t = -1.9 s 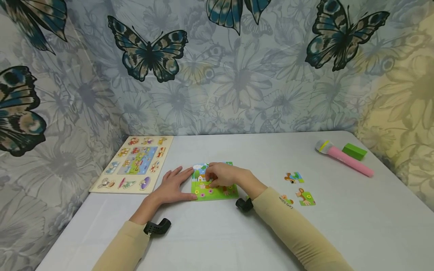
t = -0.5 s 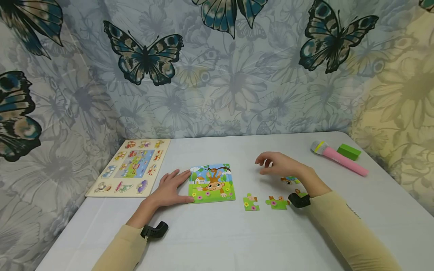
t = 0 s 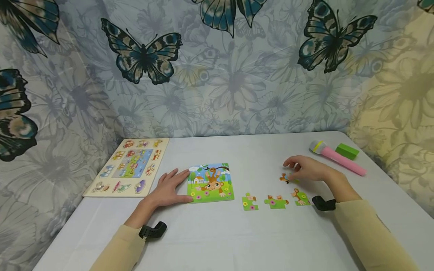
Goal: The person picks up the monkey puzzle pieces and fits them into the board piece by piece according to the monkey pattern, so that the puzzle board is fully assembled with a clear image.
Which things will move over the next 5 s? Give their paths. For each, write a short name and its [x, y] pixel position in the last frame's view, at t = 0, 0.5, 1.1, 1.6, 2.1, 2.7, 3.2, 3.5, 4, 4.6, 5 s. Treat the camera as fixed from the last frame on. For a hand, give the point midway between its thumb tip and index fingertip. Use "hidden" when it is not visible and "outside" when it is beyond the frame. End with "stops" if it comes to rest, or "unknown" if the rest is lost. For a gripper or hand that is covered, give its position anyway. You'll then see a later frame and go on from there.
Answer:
blue puzzle piece with monkey eye: [289, 178] [289, 178] [289, 177] [289, 177] [289, 179] [257, 172] [231, 176] [220, 177] [218, 179] stops
right hand: [292, 174] [293, 178] [292, 179] [291, 179] [293, 174] [262, 167] [236, 169] [226, 172] [224, 176] [222, 182] [221, 184]

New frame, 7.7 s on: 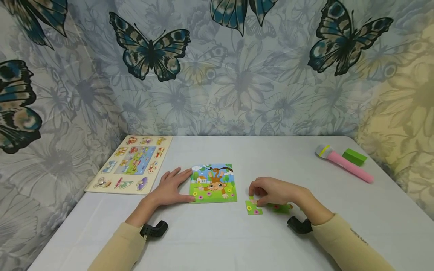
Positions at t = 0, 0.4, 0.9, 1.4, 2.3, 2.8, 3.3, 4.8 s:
green puzzle piece with yellow and pink flowers: [254, 206] [254, 206] [253, 207] [255, 205] [208, 189] [199, 191] stops
right hand: [260, 202] [259, 205] [259, 206] [260, 198] [214, 182] [205, 185] [204, 189] [243, 186]

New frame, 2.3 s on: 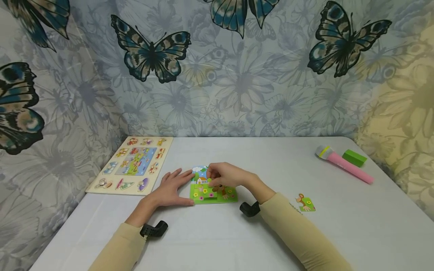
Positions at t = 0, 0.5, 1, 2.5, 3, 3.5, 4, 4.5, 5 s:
green puzzle piece with yellow and pink flowers: [209, 190] [200, 192] stops
right hand: [215, 183] [205, 186] [204, 190] [244, 187] [272, 196] [286, 206] [286, 209] [284, 206] [285, 201]

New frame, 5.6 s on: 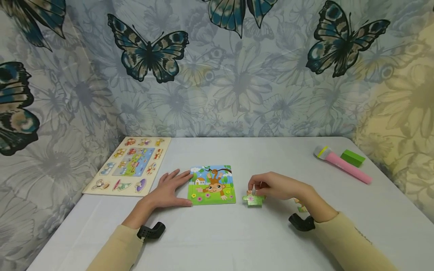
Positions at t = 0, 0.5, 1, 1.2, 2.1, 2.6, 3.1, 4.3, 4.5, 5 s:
green puzzle piece with monkey face and pink flower: [254, 199] [225, 193] [213, 192] stops
right hand: [260, 195] [230, 187] [217, 187] [216, 189] [214, 196] [213, 197] [219, 192] [298, 193] [304, 199] [307, 206]

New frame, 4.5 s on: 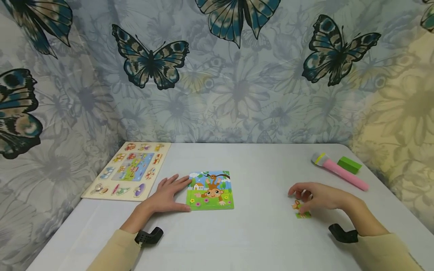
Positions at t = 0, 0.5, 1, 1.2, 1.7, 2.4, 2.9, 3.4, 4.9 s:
green puzzle piece with monkey ear and arm: [302, 210] [301, 209] [301, 210] [301, 210] [297, 211] [254, 198] [230, 194] [223, 196] hidden
right hand: [300, 204] [303, 211] [305, 210] [304, 209] [300, 205] [258, 193] [234, 188] [226, 190] unknown

